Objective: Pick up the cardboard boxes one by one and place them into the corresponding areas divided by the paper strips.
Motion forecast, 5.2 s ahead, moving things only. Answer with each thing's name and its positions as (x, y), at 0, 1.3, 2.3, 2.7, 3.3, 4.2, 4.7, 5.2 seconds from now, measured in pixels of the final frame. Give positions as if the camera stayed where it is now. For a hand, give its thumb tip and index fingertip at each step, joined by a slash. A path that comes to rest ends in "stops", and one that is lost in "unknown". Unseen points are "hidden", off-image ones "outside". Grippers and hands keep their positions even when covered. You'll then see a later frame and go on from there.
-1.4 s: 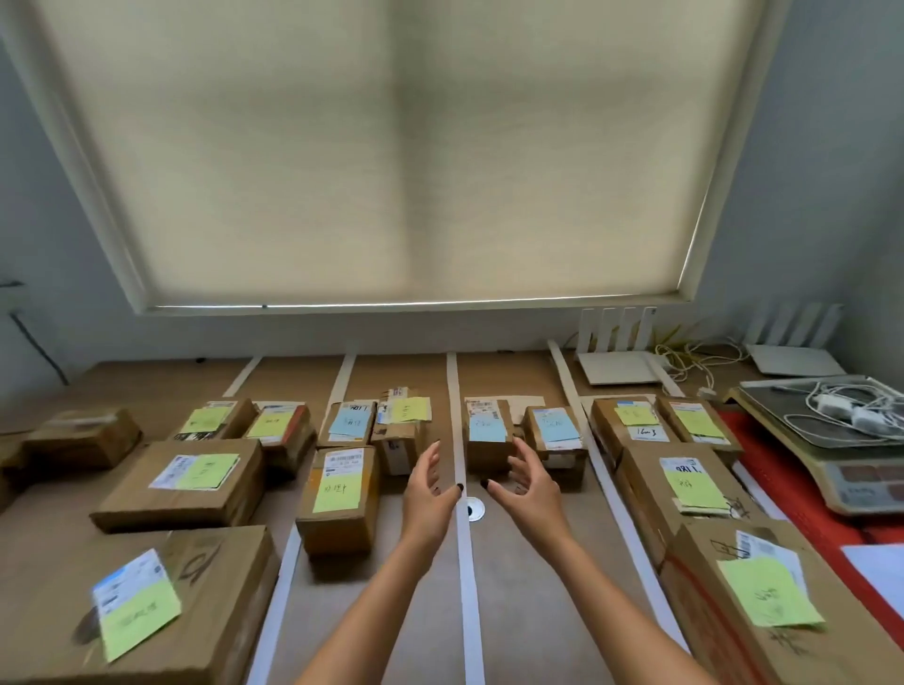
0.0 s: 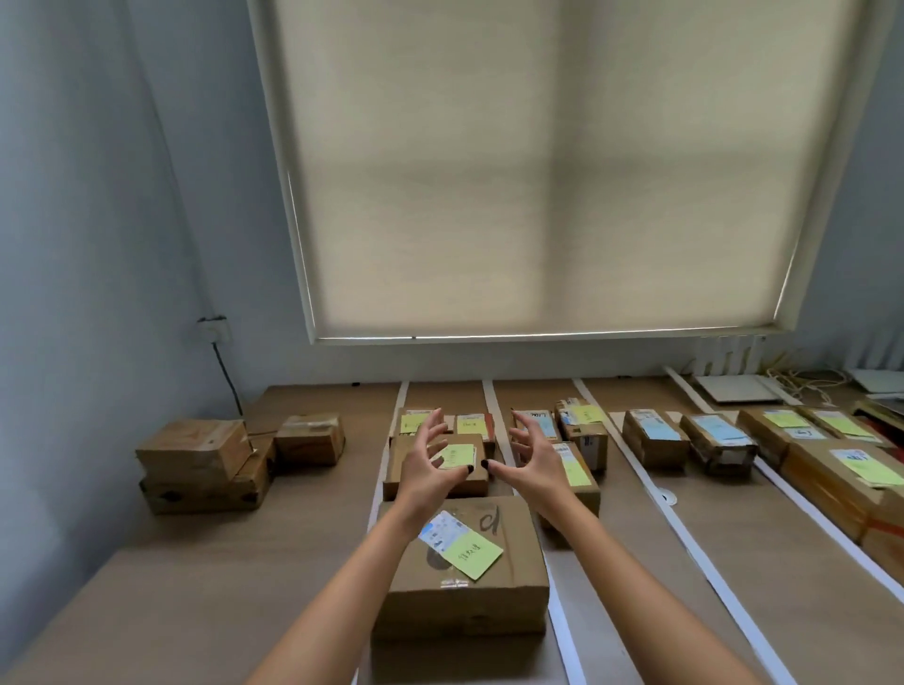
cardboard box with red print and blue note: (195, 451) (195, 451) (198, 433) (234, 406) (276, 397) (340, 429) (489, 448) (574, 463)
left hand: (470, 468)/(441, 410) (168, 456)/(161, 415) (162, 428)/(165, 424) (180, 401)/(197, 394) (207, 396)/(216, 390) (296, 434)/(303, 412) (448, 450)/(443, 445) (530, 455)/(523, 465)
right hand: (480, 463)/(510, 410) (188, 464)/(226, 418) (196, 451)/(238, 414) (253, 415)/(282, 390) (310, 395)/(319, 391) (389, 424)/(407, 416) (530, 455)/(548, 426) (627, 460)/(617, 457)

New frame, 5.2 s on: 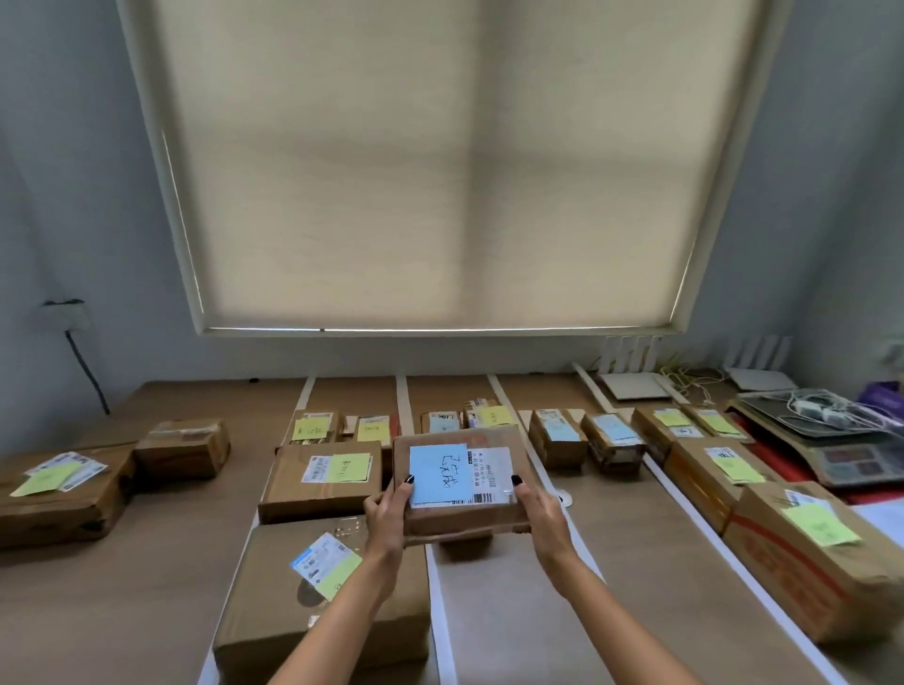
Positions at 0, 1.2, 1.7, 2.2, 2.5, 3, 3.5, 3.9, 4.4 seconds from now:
cardboard box with red print and blue note: (462, 484) (615, 471) (601, 472) stops
left hand: (413, 479)/(405, 490) (591, 472)/(571, 469) (575, 471)/(562, 471) (573, 456)/(562, 437) (556, 451)/(540, 426) (491, 483)/(474, 449) (431, 536)/(411, 489) (286, 548)/(267, 496) (131, 547)/(122, 497)
right hand: (513, 482)/(506, 475) (652, 475)/(642, 474) (639, 475)/(634, 475) (637, 471)/(645, 445) (613, 465)/(623, 429) (552, 503)/(565, 453) (502, 543)/(516, 479) (329, 553)/(365, 485) (156, 553)/(218, 491)

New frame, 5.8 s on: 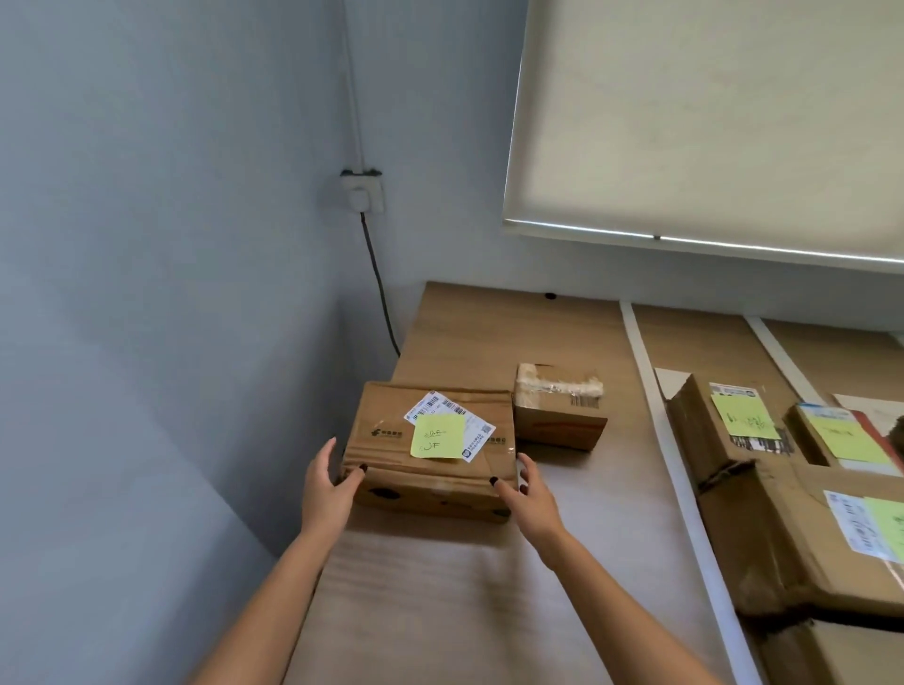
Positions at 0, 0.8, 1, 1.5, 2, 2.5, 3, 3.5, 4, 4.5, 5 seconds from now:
wide creased cardboard box with green note: (431, 449) (445, 428) (527, 429) outside outside outside outside hidden hidden hidden outside
left hand: (363, 466)/(335, 435) (362, 478)/(339, 458) (443, 489)/(401, 452) outside/(888, 615) outside outside unknown
right hand: (494, 478)/(519, 451) (543, 494)/(553, 449) (659, 525)/(664, 467) outside outside outside unknown

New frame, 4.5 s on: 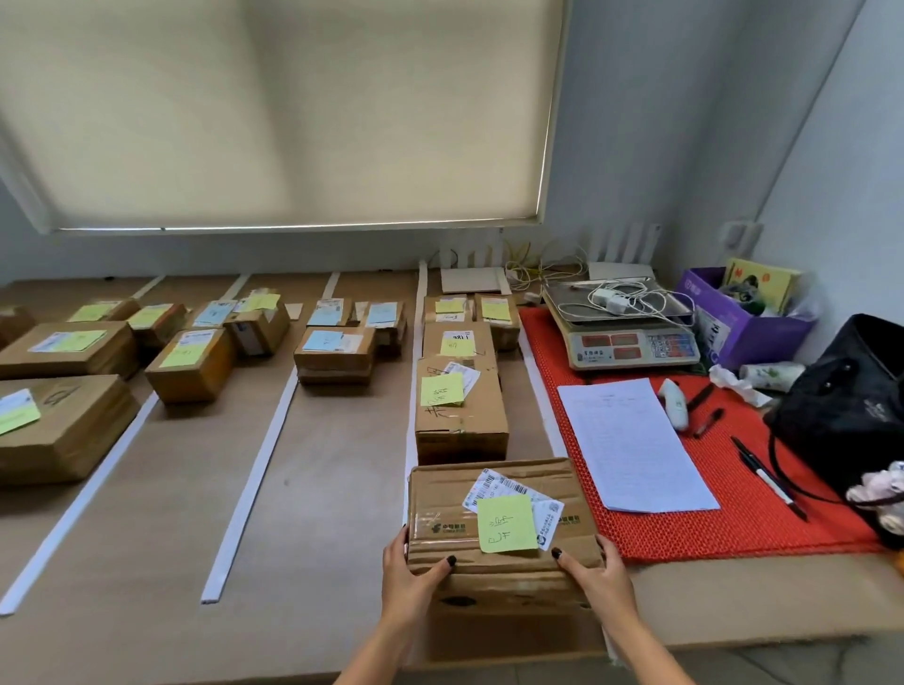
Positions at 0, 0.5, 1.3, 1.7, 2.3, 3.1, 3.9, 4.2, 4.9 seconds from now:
wide creased cardboard box with green note: (503, 534) (502, 523) (510, 494) stops
left hand: (448, 561)/(415, 525) (456, 541)/(417, 510) (344, 430)/(319, 404) (200, 420)/(184, 385) (125, 400)/(114, 365) outside outside outside outside
right hand: (556, 558)/(583, 534) (545, 538)/(572, 521) (436, 428)/(468, 388) (230, 414)/(285, 364) (148, 393)/(198, 340) (25, 382)/(74, 338) outside outside outside

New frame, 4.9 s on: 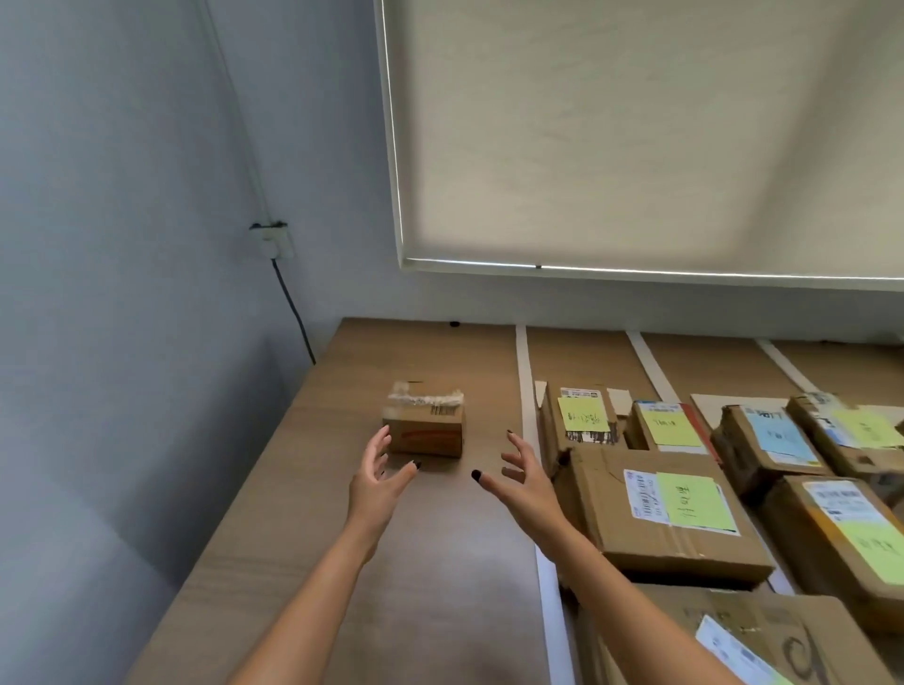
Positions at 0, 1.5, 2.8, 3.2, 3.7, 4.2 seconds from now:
small taped cardboard box with blue note: (424, 419) (461, 383) outside outside outside outside
left hand: (415, 464)/(389, 425) (421, 390)/(420, 379) outside outside outside outside
right hand: (473, 474)/(505, 430) (490, 389)/(513, 372) outside outside outside outside

